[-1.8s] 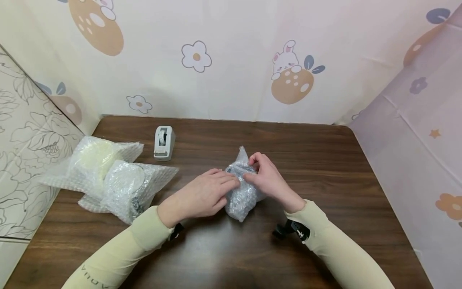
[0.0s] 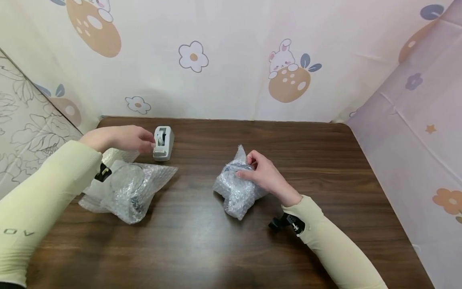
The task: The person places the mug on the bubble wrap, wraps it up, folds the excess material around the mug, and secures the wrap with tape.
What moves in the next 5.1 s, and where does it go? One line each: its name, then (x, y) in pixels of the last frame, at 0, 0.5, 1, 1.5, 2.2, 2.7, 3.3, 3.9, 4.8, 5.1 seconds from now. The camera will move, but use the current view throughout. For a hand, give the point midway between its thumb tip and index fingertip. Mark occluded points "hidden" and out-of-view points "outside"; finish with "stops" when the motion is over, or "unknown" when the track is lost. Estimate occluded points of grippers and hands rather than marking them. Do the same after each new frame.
white tape dispenser: (163, 142) (164, 143) (164, 143) (167, 143) (166, 141) (166, 141) (166, 141) (172, 135) (185, 137) (187, 138)
left hand: (159, 149) (167, 148) (165, 153) (170, 154) (171, 151) unknown

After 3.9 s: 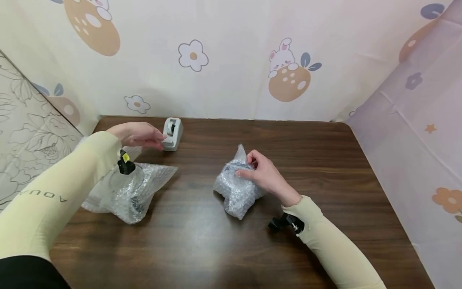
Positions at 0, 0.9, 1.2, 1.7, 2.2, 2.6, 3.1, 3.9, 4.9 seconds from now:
white tape dispenser: (172, 134) (186, 136) stops
strip of clear tape: hidden hidden (172, 133) (171, 130) (168, 139) (167, 140) (172, 138) (182, 133) (230, 171)
left hand: (171, 141) (175, 132) (169, 132) (171, 129) (167, 142) (169, 142) unknown
right hand: (250, 170) (251, 170) (251, 170) (251, 169) (251, 170) (251, 170) (251, 170) (246, 167) (241, 167)

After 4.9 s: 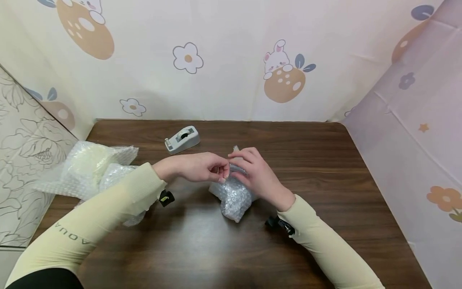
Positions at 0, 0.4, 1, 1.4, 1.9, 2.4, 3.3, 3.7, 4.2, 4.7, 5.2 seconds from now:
strip of clear tape: (225, 173) (226, 166) (222, 158) (223, 161) (226, 163) (224, 167) (224, 168) (224, 168) hidden hidden hidden
left hand: (230, 181) (224, 173) (221, 159) (218, 163) (221, 166) (219, 172) (225, 176) (226, 176) (225, 172) (230, 163) (235, 198)
right hand: (236, 168) (238, 171) (240, 164) (240, 165) (241, 170) (240, 173) (238, 163) (237, 164) (244, 164) (258, 185) (246, 185)

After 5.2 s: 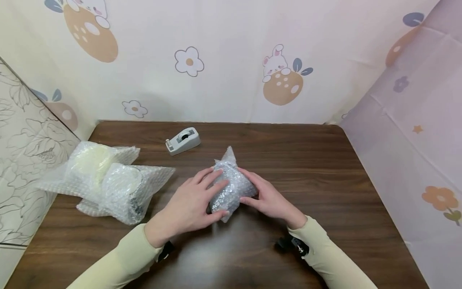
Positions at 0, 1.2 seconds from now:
bubble-wrapped greyish mug: (230, 185) (186, 168)
left hand: (234, 197) (184, 172)
right hand: (245, 184) (205, 162)

